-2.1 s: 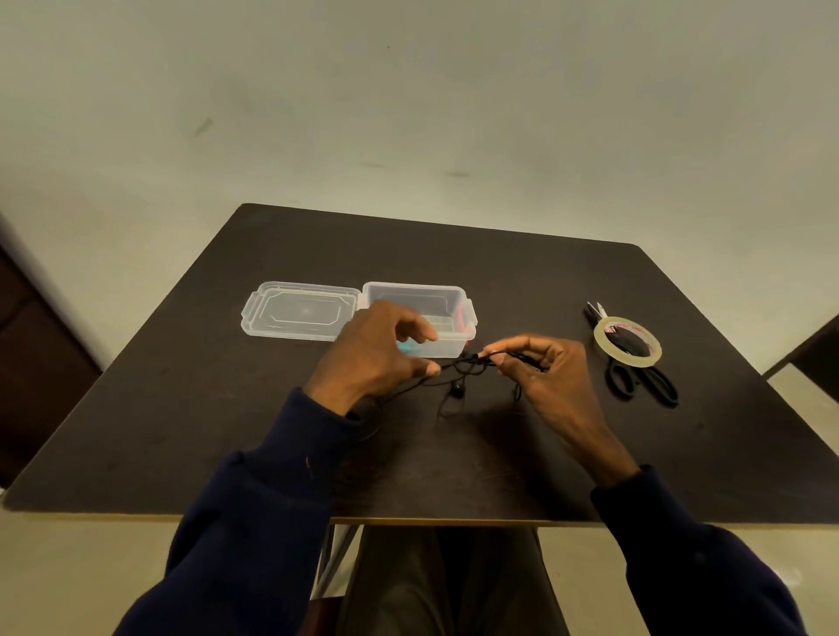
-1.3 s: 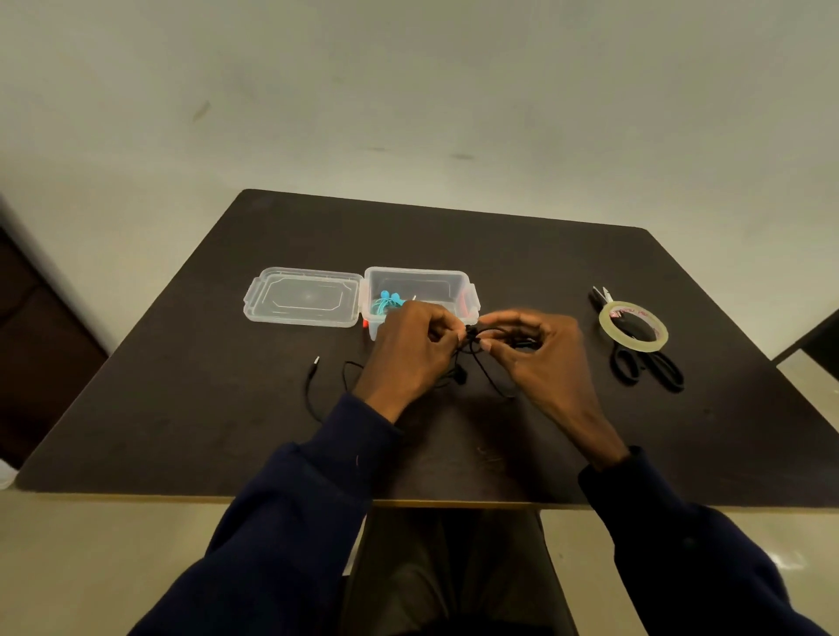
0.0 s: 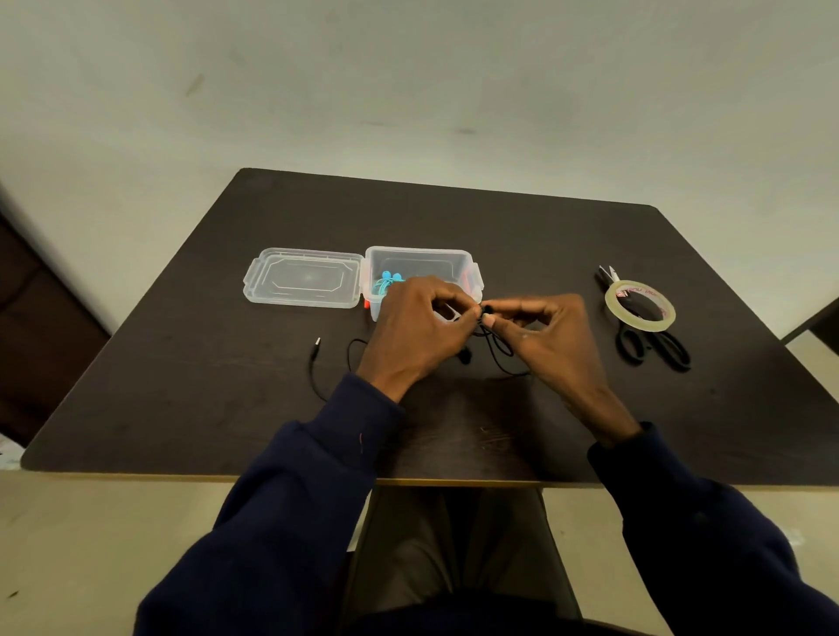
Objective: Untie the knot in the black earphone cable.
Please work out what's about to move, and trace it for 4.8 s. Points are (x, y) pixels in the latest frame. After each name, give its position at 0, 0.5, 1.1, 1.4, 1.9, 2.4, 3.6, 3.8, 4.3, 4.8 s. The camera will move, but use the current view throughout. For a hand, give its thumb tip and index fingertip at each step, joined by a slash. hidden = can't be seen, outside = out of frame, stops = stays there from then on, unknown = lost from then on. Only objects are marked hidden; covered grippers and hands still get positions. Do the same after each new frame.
black wired earphones: (485, 332) (483, 321) (481, 319) (485, 336) (485, 322) (502, 331) (488, 346) (519, 332) (524, 332) (497, 325)
left hand: (479, 309)/(477, 308) (476, 293)/(473, 289) (477, 290)/(475, 287) (485, 297)/(481, 293) (470, 312)/(479, 281) (472, 333)/(491, 308) (487, 299)/(474, 298) (460, 290)/(470, 312) (476, 335)/(481, 327) (463, 297)/(476, 303)
right hand: (488, 316)/(487, 300) (495, 304)/(491, 289) (492, 300)/(485, 282) (493, 305)/(482, 306) (497, 291)/(498, 294) (520, 288)/(509, 287) (483, 323)/(480, 310) (520, 299)/(513, 300) (550, 328)/(533, 315) (492, 338)/(489, 313)

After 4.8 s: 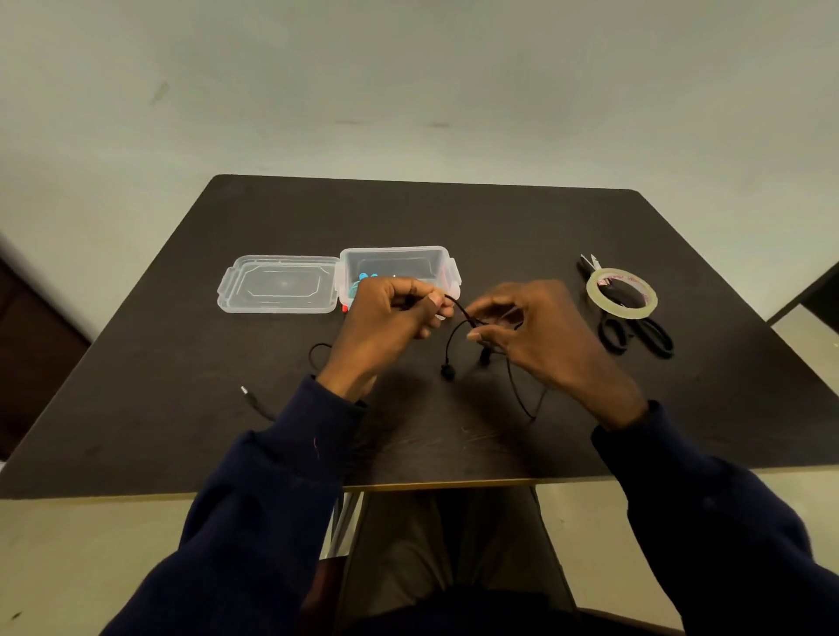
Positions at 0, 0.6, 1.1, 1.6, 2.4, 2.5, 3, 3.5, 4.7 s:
black wired earphones: (472, 323) (480, 319) (478, 355) (476, 348) (472, 315) (472, 313) (469, 315) stops
left hand: (436, 296)/(449, 301) (398, 298)/(402, 314) (456, 350)/(460, 333) (451, 329)/(458, 340) (441, 293)/(448, 300) (439, 292)/(447, 300) (442, 308)/(450, 295) (455, 319)/(445, 298) (455, 331)/(453, 322)
right hand: (468, 336)/(464, 311) (513, 310)/(510, 307) (480, 342)/(474, 344) (497, 328)/(485, 328) (478, 319)/(493, 327) (474, 322)/(492, 323) (475, 322)/(472, 304) (473, 315)/(461, 309) (475, 308)/(474, 314)

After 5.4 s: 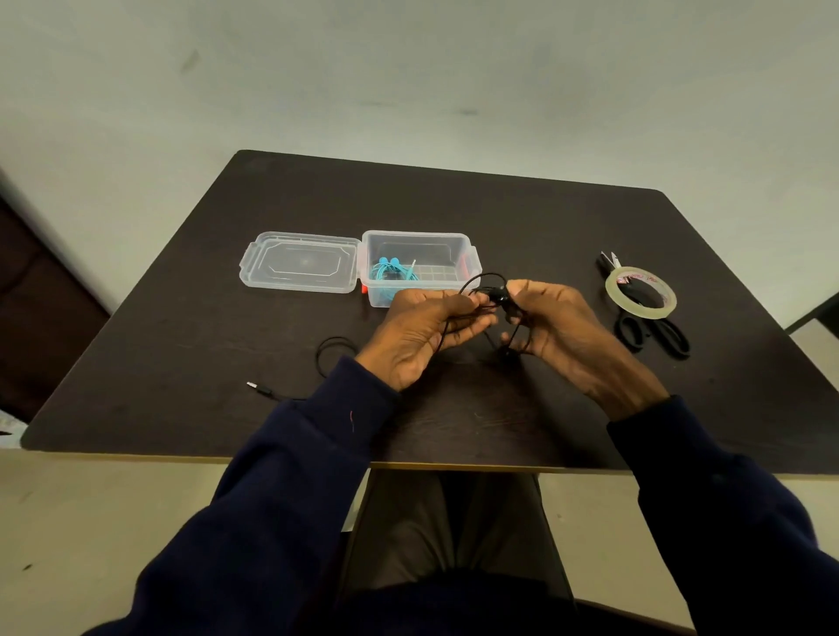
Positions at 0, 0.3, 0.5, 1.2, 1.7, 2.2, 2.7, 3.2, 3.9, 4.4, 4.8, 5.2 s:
black wired earphones: (493, 296) (486, 297) (485, 304) (530, 283) (524, 289) (472, 280) (439, 320) (475, 326) (469, 297) (448, 330) (435, 298) (416, 309)
left hand: (478, 304)/(482, 300) (481, 308)/(481, 305) (466, 303)/(467, 303) (462, 271)/(481, 285) (450, 282)/(469, 296) (407, 241)/(428, 255) (329, 292)/(333, 307) (485, 327)/(486, 304) (419, 269)/(427, 267) (396, 300)/(402, 299) (413, 289)/(421, 286) (353, 306)/(360, 297)
right hand: (507, 293)/(489, 297) (482, 305)/(498, 312) (498, 318)/(503, 313) (569, 285)/(557, 281) (581, 305)/(556, 291) (489, 312)/(488, 317) (517, 332)/(518, 319) (492, 331)/(500, 299) (524, 312)/(510, 296) (575, 315)/(557, 322) (458, 341)/(451, 322) (504, 311)/(498, 315)

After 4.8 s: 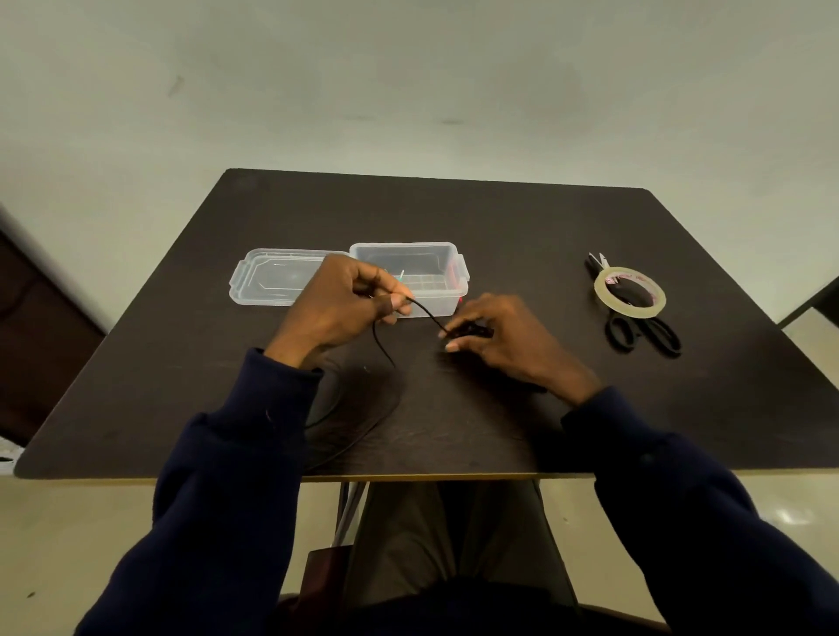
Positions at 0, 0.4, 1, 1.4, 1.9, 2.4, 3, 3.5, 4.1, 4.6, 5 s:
black wired earphones: (422, 308) (403, 320) (464, 321) (460, 297) (465, 303) (412, 268) (379, 345) (429, 361) (445, 327) (395, 268) (339, 309)
left hand: (399, 300)/(406, 297) (340, 320)/(347, 311) (456, 311)/(459, 307) (437, 283)/(441, 275) (448, 292)/(447, 288) (368, 258)/(368, 256) (345, 340)/(350, 333) (391, 371)/(424, 334) (435, 325)/(456, 318) (382, 270)/(392, 278) (329, 329)/(357, 293)
right hand: (448, 350)/(440, 331) (491, 317)/(485, 322) (486, 319)/(486, 331) (517, 322)/(513, 324) (526, 304)/(506, 273) (494, 319)/(485, 328) (552, 332)/(538, 341) (465, 356)/(466, 330) (464, 322)/(463, 323) (494, 307)/(477, 301) (448, 313)/(440, 309)

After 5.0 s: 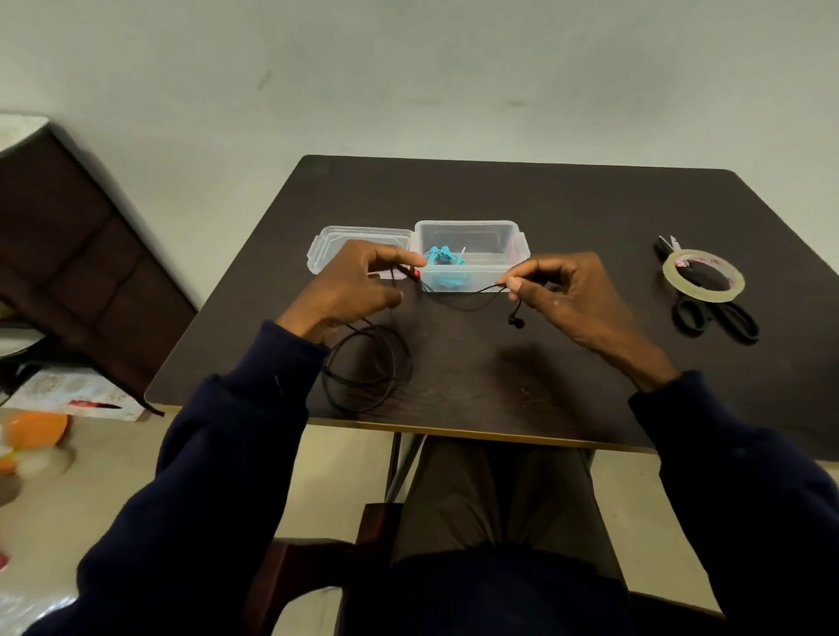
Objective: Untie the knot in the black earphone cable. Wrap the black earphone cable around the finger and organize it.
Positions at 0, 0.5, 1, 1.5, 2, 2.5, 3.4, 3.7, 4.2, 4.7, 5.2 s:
black wired earphones: (406, 275) (406, 325) (400, 328) (515, 296) (519, 297) (516, 272) (518, 289) (491, 313) (479, 330) (437, 345) (394, 350)
left hand: (396, 294)/(423, 262) (428, 288)/(430, 287) (384, 282)/(392, 289) (529, 319)/(531, 301) (504, 291)/(510, 296) (509, 260)/(523, 275) (506, 283)/(503, 283) (469, 319)/(479, 305) (464, 322)/(473, 288) (330, 314)/(336, 299) (335, 373)/(345, 363)
right hand: (509, 283)/(501, 279) (448, 285)/(451, 282) (525, 292)/(526, 290) (541, 275)/(539, 274) (602, 304)/(599, 299) (544, 320)/(538, 311) (597, 301)/(594, 289) (626, 289)/(623, 279) (610, 303)/(609, 290) (558, 294)/(550, 279) (417, 355)/(407, 334)

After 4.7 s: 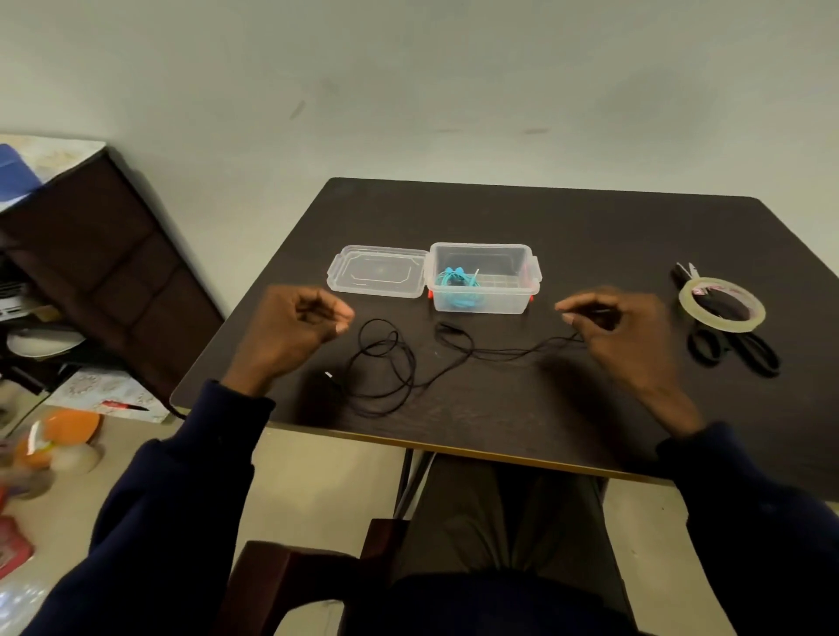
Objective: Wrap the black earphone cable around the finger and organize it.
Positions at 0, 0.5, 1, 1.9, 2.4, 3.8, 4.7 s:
black wired earphones: (446, 365) (405, 368) (471, 348) (443, 330) (487, 308) (493, 321) (483, 306)
left hand: (344, 331)/(350, 317) (346, 388)/(356, 379) (452, 360)/(468, 346) (420, 324)/(432, 337) (457, 299)/(474, 307) (464, 270)/(477, 281) (470, 257)/(471, 252)
right hand: (567, 319)/(559, 304) (426, 374)/(417, 353) (480, 382)/(470, 341) (436, 343)/(424, 303) (476, 300)/(467, 268) (490, 255)/(481, 260) (488, 281)/(475, 292)

